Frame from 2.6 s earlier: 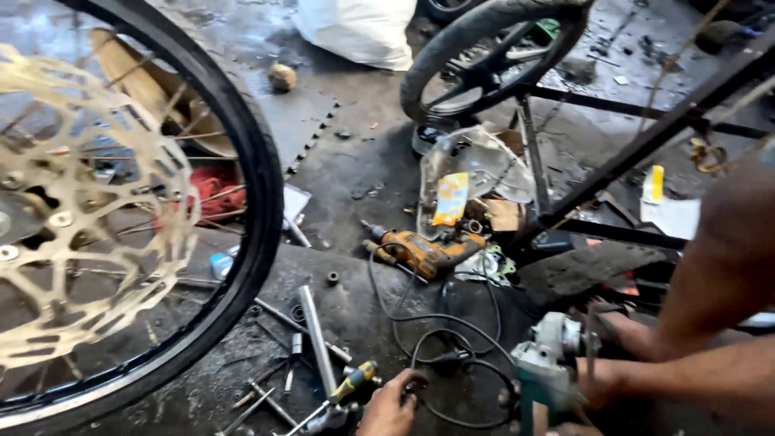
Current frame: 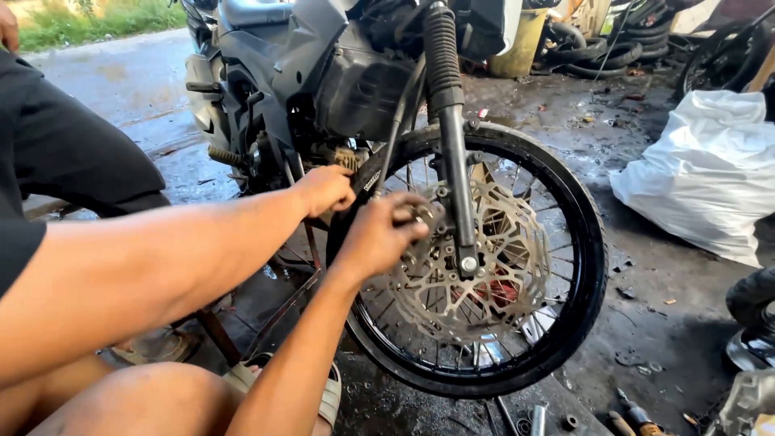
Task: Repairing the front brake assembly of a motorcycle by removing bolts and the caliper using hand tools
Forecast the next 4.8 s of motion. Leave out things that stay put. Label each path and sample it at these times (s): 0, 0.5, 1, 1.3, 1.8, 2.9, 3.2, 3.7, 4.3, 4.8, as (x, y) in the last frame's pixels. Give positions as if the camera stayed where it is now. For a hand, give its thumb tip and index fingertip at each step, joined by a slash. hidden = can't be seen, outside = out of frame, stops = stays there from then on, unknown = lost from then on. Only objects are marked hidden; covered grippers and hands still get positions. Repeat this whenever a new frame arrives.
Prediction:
metal caliper mounting bracket: (420, 230) (404, 209) (412, 208) (418, 228) (460, 240) (445, 266) (434, 256) (361, 212) (377, 222) (490, 257)
left hand: (427, 237)/(434, 205) (343, 225)/(343, 208) (320, 231)/(313, 221) (306, 245)/(339, 222) (401, 212)/(384, 213) (450, 265)/(451, 241) (439, 254)/(439, 234) (364, 211)/(357, 194) (377, 215)/(371, 200) (394, 213)/(378, 199)

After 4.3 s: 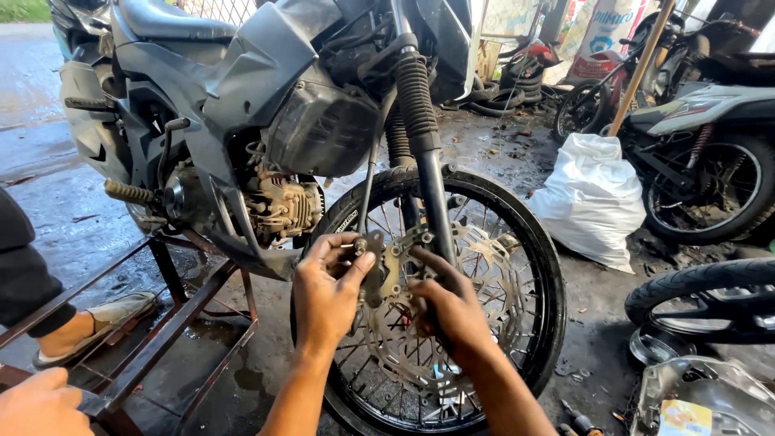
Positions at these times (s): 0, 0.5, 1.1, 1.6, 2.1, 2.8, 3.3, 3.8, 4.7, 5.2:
metal caliper mounting bracket: (369, 264) (484, 291) (566, 256) (575, 294) (579, 291) (576, 297) (576, 295) (576, 296) (410, 192) (542, 237)
front brake caliper: (372, 262) (369, 258) (385, 247) (390, 251) (390, 247) (388, 247) (388, 247) (388, 247) (383, 243) (384, 252)
left hand: (370, 256)/(360, 240) (387, 253)/(358, 235) (395, 232)/(381, 235) (396, 230)/(380, 231) (399, 226)/(383, 229) (397, 226)/(381, 229) (395, 227)/(382, 228) (396, 227)/(382, 228) (396, 223)/(380, 232) (394, 228)/(377, 236)
right hand: (411, 286)/(405, 257) (472, 307)/(461, 299) (542, 257)/(552, 254) (555, 292)/(564, 291) (556, 293)/(561, 292) (557, 300)/(562, 296) (558, 296)/(562, 293) (557, 298)/(560, 294) (416, 206)/(425, 218) (530, 243)/(542, 226)

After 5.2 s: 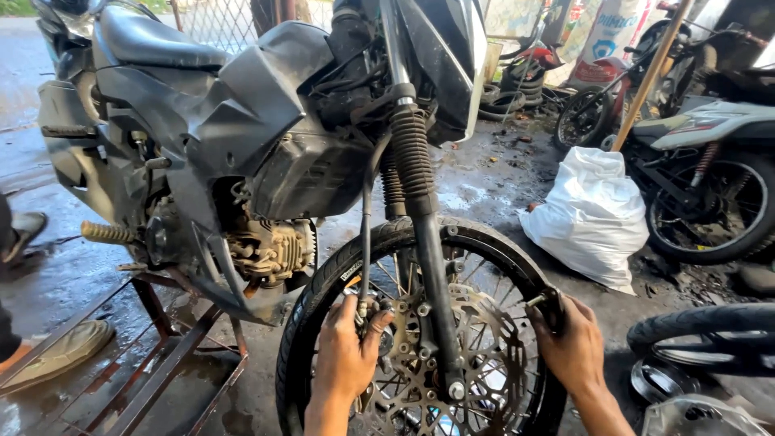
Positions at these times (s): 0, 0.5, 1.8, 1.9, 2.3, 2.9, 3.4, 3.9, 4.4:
metal caliper mounting bracket: (547, 306) (569, 354) (571, 363) stops
left hand: (389, 312)/(370, 312) (399, 309)/(382, 307) (386, 299)/(380, 305) (387, 299)/(381, 304) (385, 299)/(380, 303) (384, 299)/(376, 307) (363, 308)/(373, 298) (389, 320)/(384, 299) (389, 322)/(384, 299)
right hand: (534, 313)/(547, 292) (546, 350)/(563, 364) (547, 364)/(562, 372) stops

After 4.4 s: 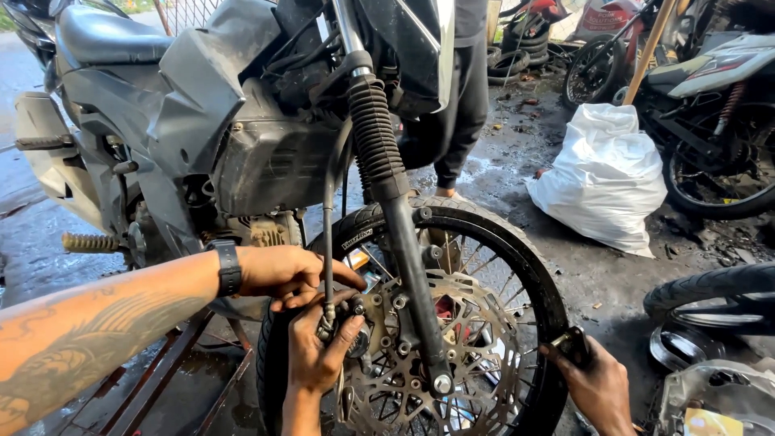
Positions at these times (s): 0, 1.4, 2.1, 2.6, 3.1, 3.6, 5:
metal caliper mounting bracket: (569, 346) (574, 347) (573, 346) (538, 352) (453, 344) (384, 339) (393, 338)
right hand: (545, 351)/(562, 352) (547, 350)/(563, 351) (547, 350)/(566, 358) (557, 353)/(546, 344) (457, 362)/(443, 330) (395, 365)/(396, 331) (388, 392)/(383, 352)

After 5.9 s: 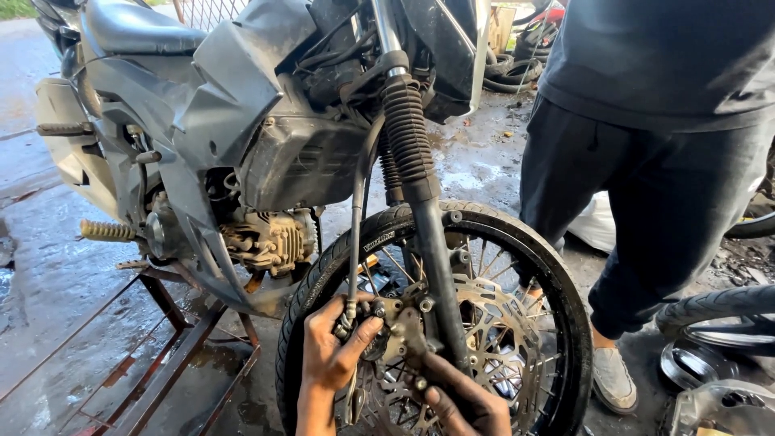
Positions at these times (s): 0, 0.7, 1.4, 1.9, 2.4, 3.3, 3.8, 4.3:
right hand: (424, 392)/(427, 355) (424, 379)/(428, 360) (418, 383)/(427, 361) (417, 381)/(426, 362) (424, 376)/(430, 362) (427, 375)/(419, 372) stops

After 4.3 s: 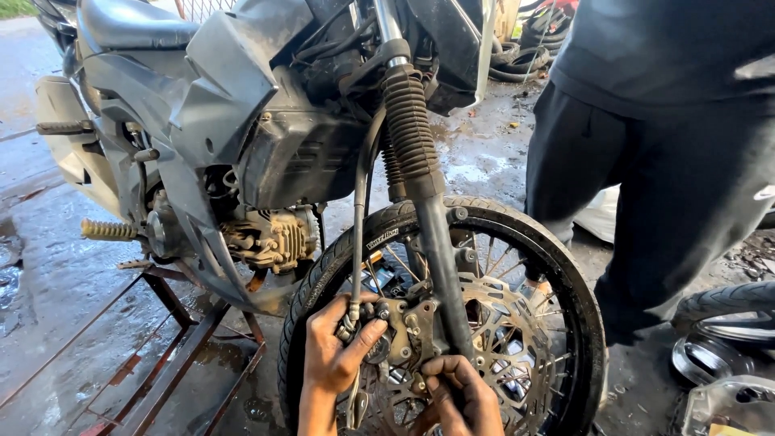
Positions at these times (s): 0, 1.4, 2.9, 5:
metal caliper mounting bracket: (419, 337) (411, 348) (422, 423) (453, 433)
right hand: (430, 376)/(426, 375) (427, 385)/(424, 386) (456, 384)/(405, 415) (454, 427)/outside

